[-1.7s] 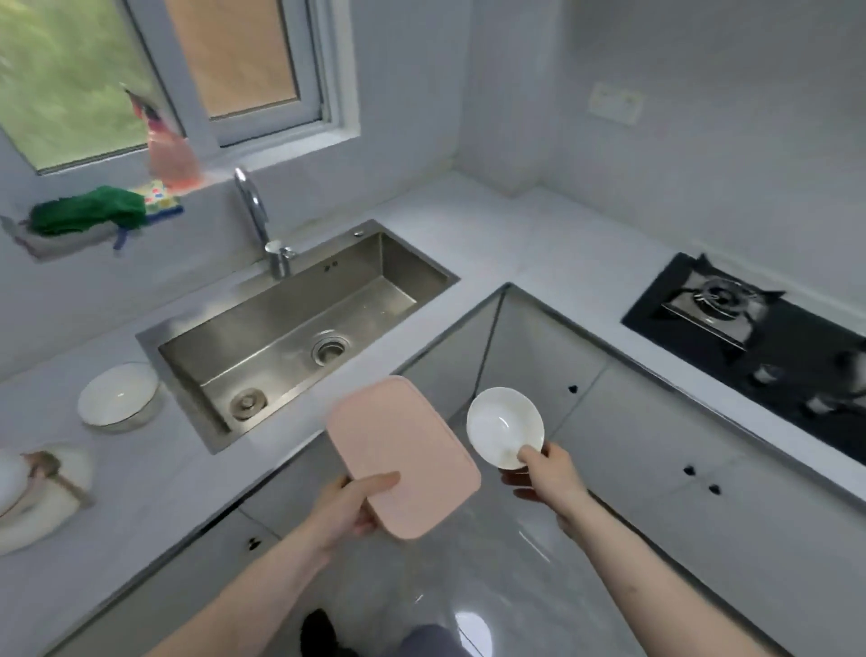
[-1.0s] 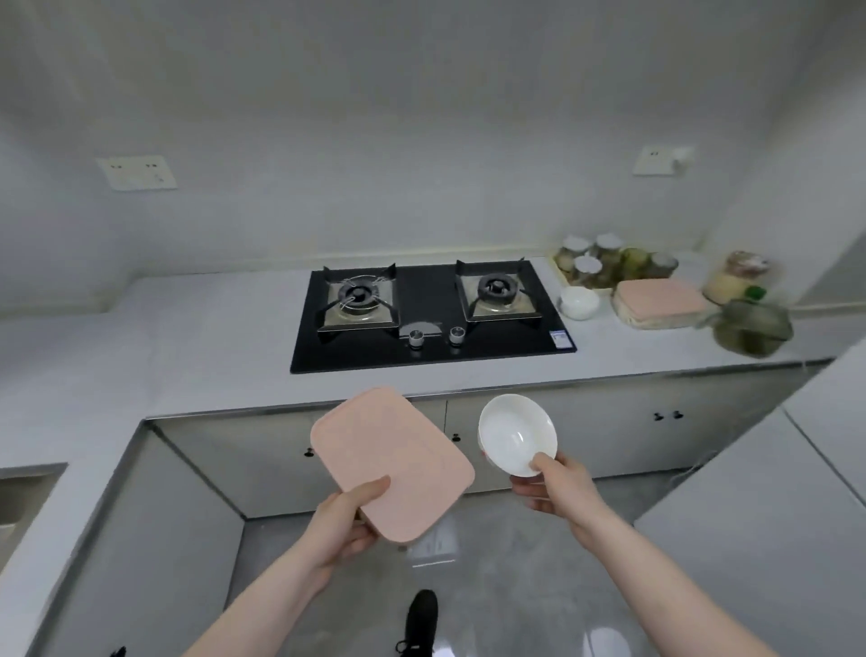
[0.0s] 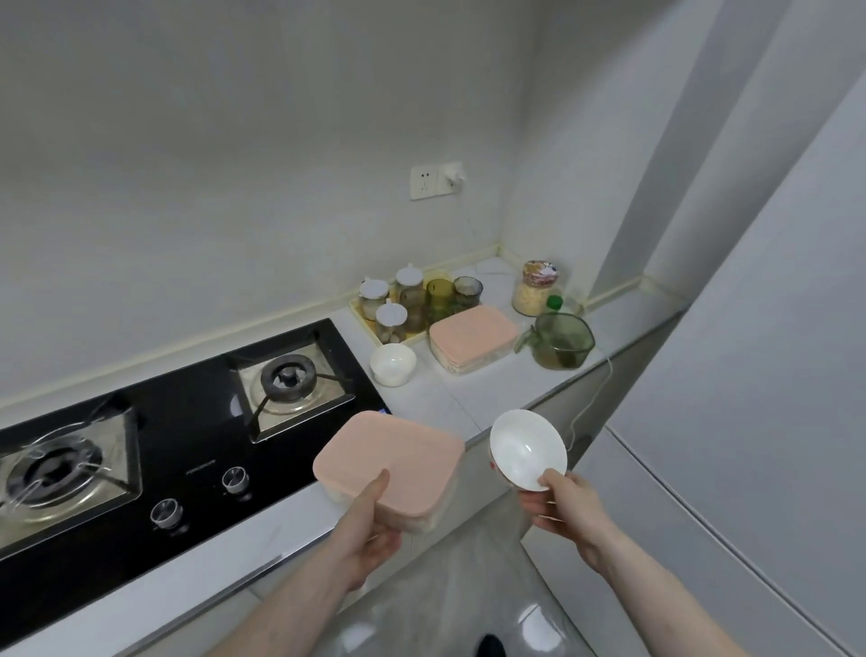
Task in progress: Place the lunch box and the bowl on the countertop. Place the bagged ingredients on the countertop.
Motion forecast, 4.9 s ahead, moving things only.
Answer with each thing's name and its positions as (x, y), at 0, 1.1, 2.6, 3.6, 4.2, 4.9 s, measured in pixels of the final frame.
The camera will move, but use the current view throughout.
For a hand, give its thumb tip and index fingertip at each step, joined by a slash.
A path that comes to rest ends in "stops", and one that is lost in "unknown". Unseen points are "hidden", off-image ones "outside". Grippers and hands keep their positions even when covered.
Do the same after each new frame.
pink-lidded lunch box: (388, 467) (453, 414) (513, 384) (513, 384) (513, 384) hidden
small white bowl: (528, 450) (543, 363) (498, 350) (424, 391) (428, 386) hidden
left hand: (396, 474)/(398, 502) (481, 402)/(489, 422) (442, 403)/(444, 397) (333, 426)/(330, 416) (355, 447)/(350, 436) outside
right hand: (540, 485)/(532, 484) (561, 390)/(553, 388) (513, 369)/(509, 369) (440, 413)/(435, 417) (434, 422)/(435, 439) outside

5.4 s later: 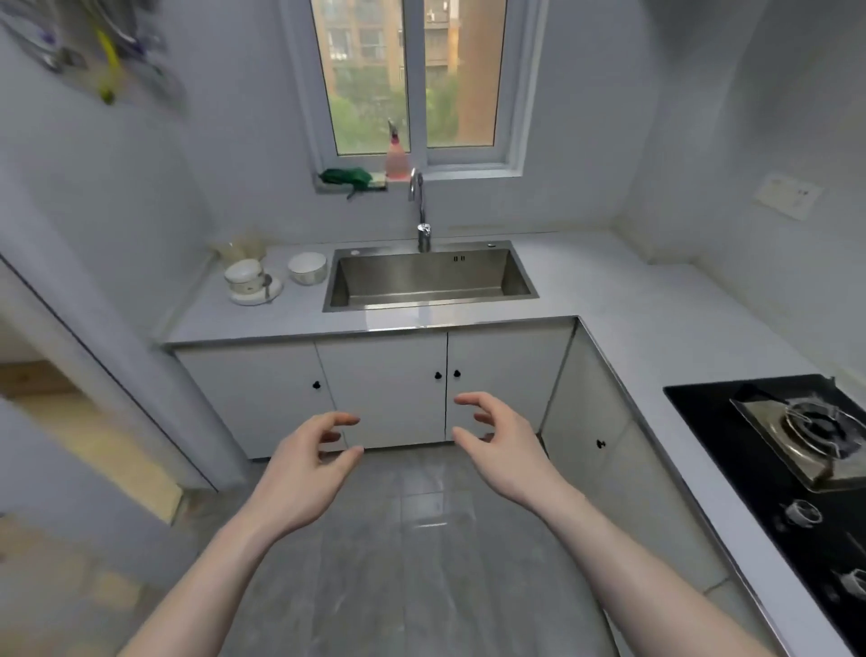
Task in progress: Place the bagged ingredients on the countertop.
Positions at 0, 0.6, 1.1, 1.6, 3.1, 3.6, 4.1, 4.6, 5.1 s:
clear bag of oats: (233, 253) (233, 253) (233, 253) (233, 253) (233, 254) (221, 229) (245, 180) (342, 204) (446, 272)
clear bag of oats: (252, 248) (252, 248) (252, 248) (252, 248) (250, 247) (258, 226) (307, 197) (390, 236) (486, 331)
left hand: (360, 445)/(362, 419) (290, 350)/(289, 333) (261, 288)/(259, 277) (239, 244)/(238, 237) (207, 240)/(211, 242) (207, 215)/(209, 216) (237, 159)/(237, 159) (338, 181)/(335, 179) (452, 236)/(450, 237)
right hand: (458, 428)/(453, 399) (361, 336)/(356, 319) (335, 274)/(329, 263) (319, 242)/(316, 234) (246, 221)/(238, 218) (253, 206)/(258, 207) (297, 170)/(301, 171) (381, 202)/(382, 204) (485, 289)/(483, 293)

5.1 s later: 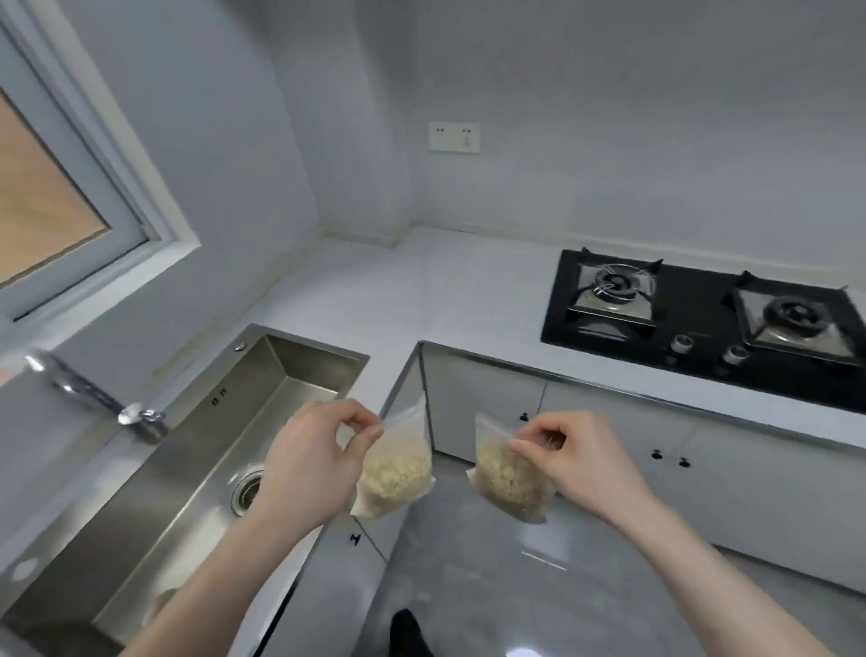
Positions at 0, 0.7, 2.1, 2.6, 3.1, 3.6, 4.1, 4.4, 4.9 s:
clear bag of oats: (395, 469) (680, 328) outside outside outside outside outside outside outside
clear bag of oats: (510, 475) (796, 408) outside outside outside outside outside outside outside
left hand: (376, 423)/(378, 428) (683, 302)/(686, 304) outside outside outside outside outside outside outside
right hand: (510, 445)/(519, 454) (825, 392)/(831, 395) outside outside outside outside outside outside outside

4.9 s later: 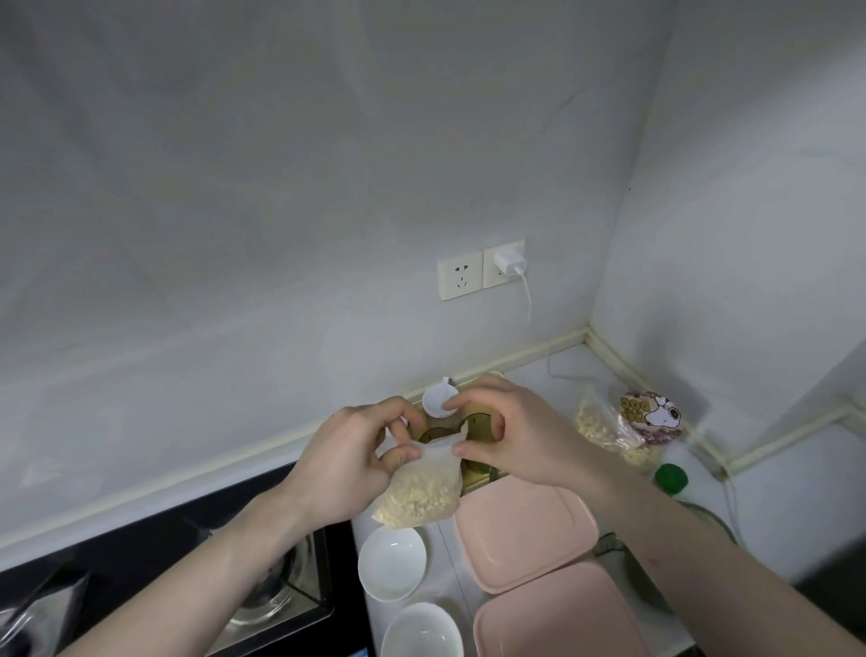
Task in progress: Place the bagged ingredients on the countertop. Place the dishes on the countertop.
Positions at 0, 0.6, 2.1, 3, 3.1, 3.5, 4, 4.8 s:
clear bag of oats: (422, 489) (553, 438) (603, 519) hidden hidden hidden hidden hidden
left hand: (421, 448)/(421, 429) (401, 438)/(402, 418) outside/(277, 626) unknown
right hand: (454, 448)/(447, 416) (561, 390)/(561, 392) (377, 568)/(368, 524) unknown

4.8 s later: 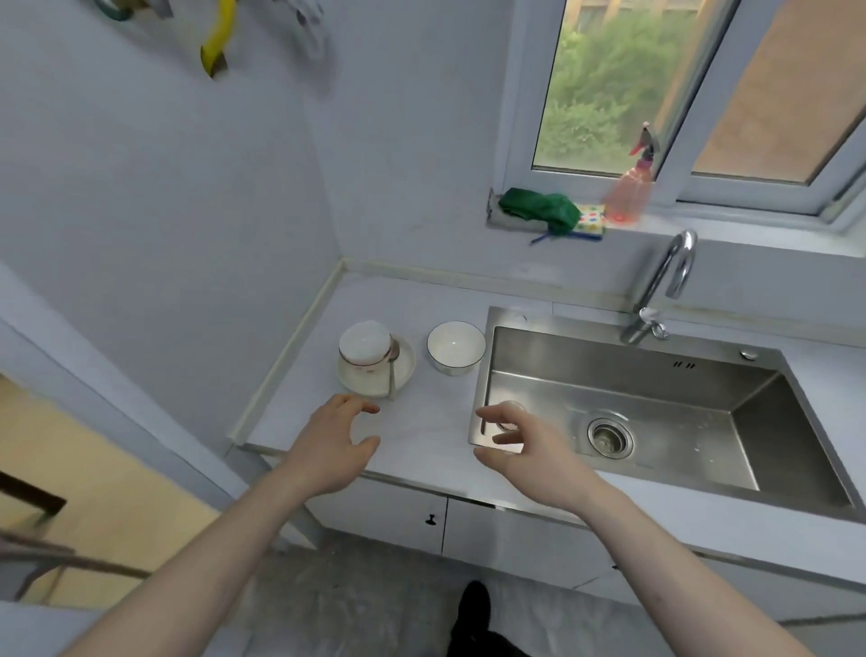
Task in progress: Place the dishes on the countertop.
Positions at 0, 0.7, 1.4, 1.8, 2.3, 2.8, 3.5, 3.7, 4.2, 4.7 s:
white bowl with dark rim: (456, 347) (456, 347) (456, 347) (456, 347) (457, 347) (501, 360) (719, 538) outside outside hidden
white plate with bowl and spoon: (375, 359) (375, 359) (374, 360) (375, 361) (372, 357) (408, 348) (582, 429) (678, 504) outside outside
left hand: (377, 432)/(377, 406) (360, 383)/(356, 371) (349, 379)/(349, 391) (343, 385)/(353, 385) (340, 382)/(352, 380) (366, 360)/(380, 359) (525, 422)/(536, 428) (609, 489)/(624, 502) outside outside
right hand: (478, 447)/(478, 414) (441, 387)/(440, 372) (408, 384)/(413, 389) (458, 367)/(466, 381) (460, 369)/(454, 367) (501, 387)/(496, 382) (718, 595)/(708, 579) outside outside unknown

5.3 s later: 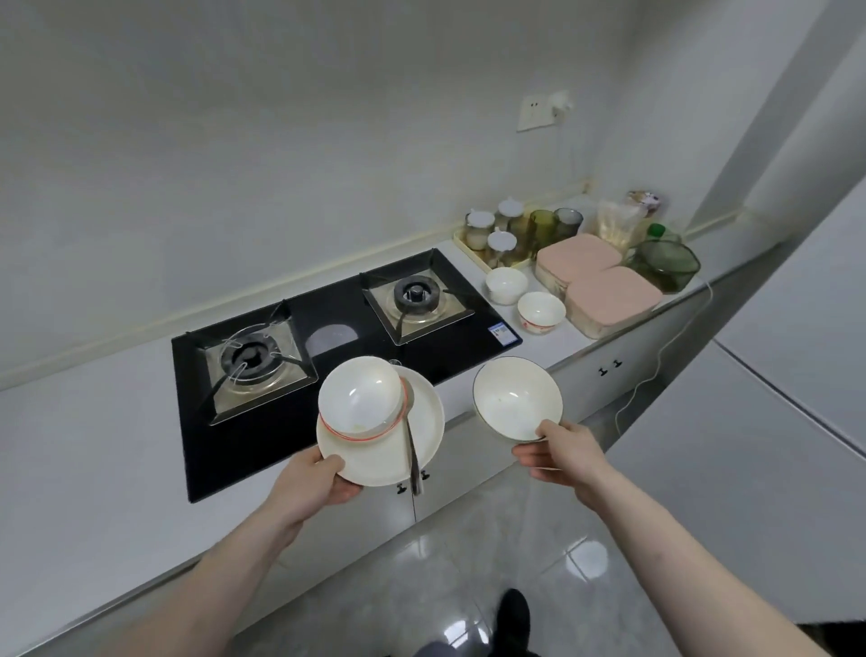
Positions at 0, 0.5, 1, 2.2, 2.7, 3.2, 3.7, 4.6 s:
white bowl with dark rim: (517, 398) (519, 341) (500, 326) (494, 330) stops
white plate with bowl and spoon: (379, 421) (427, 357) (420, 314) (450, 271) (466, 253) (488, 246) (513, 240) (584, 224)
left hand: (337, 470)/(350, 470) (402, 399)/(412, 397) (393, 340)/(401, 339) (424, 292)/(430, 293) (441, 272)/(445, 274) (463, 265)/(469, 267) (497, 262)/(501, 268) (558, 242)/(562, 249)
right hand: (542, 432)/(534, 433) (546, 360)/(536, 361) (520, 340)/(511, 342) (496, 258)/(502, 280) (496, 257)/(501, 273) (515, 263)/(518, 277) (562, 251)/(561, 259) (623, 217)/(614, 220)

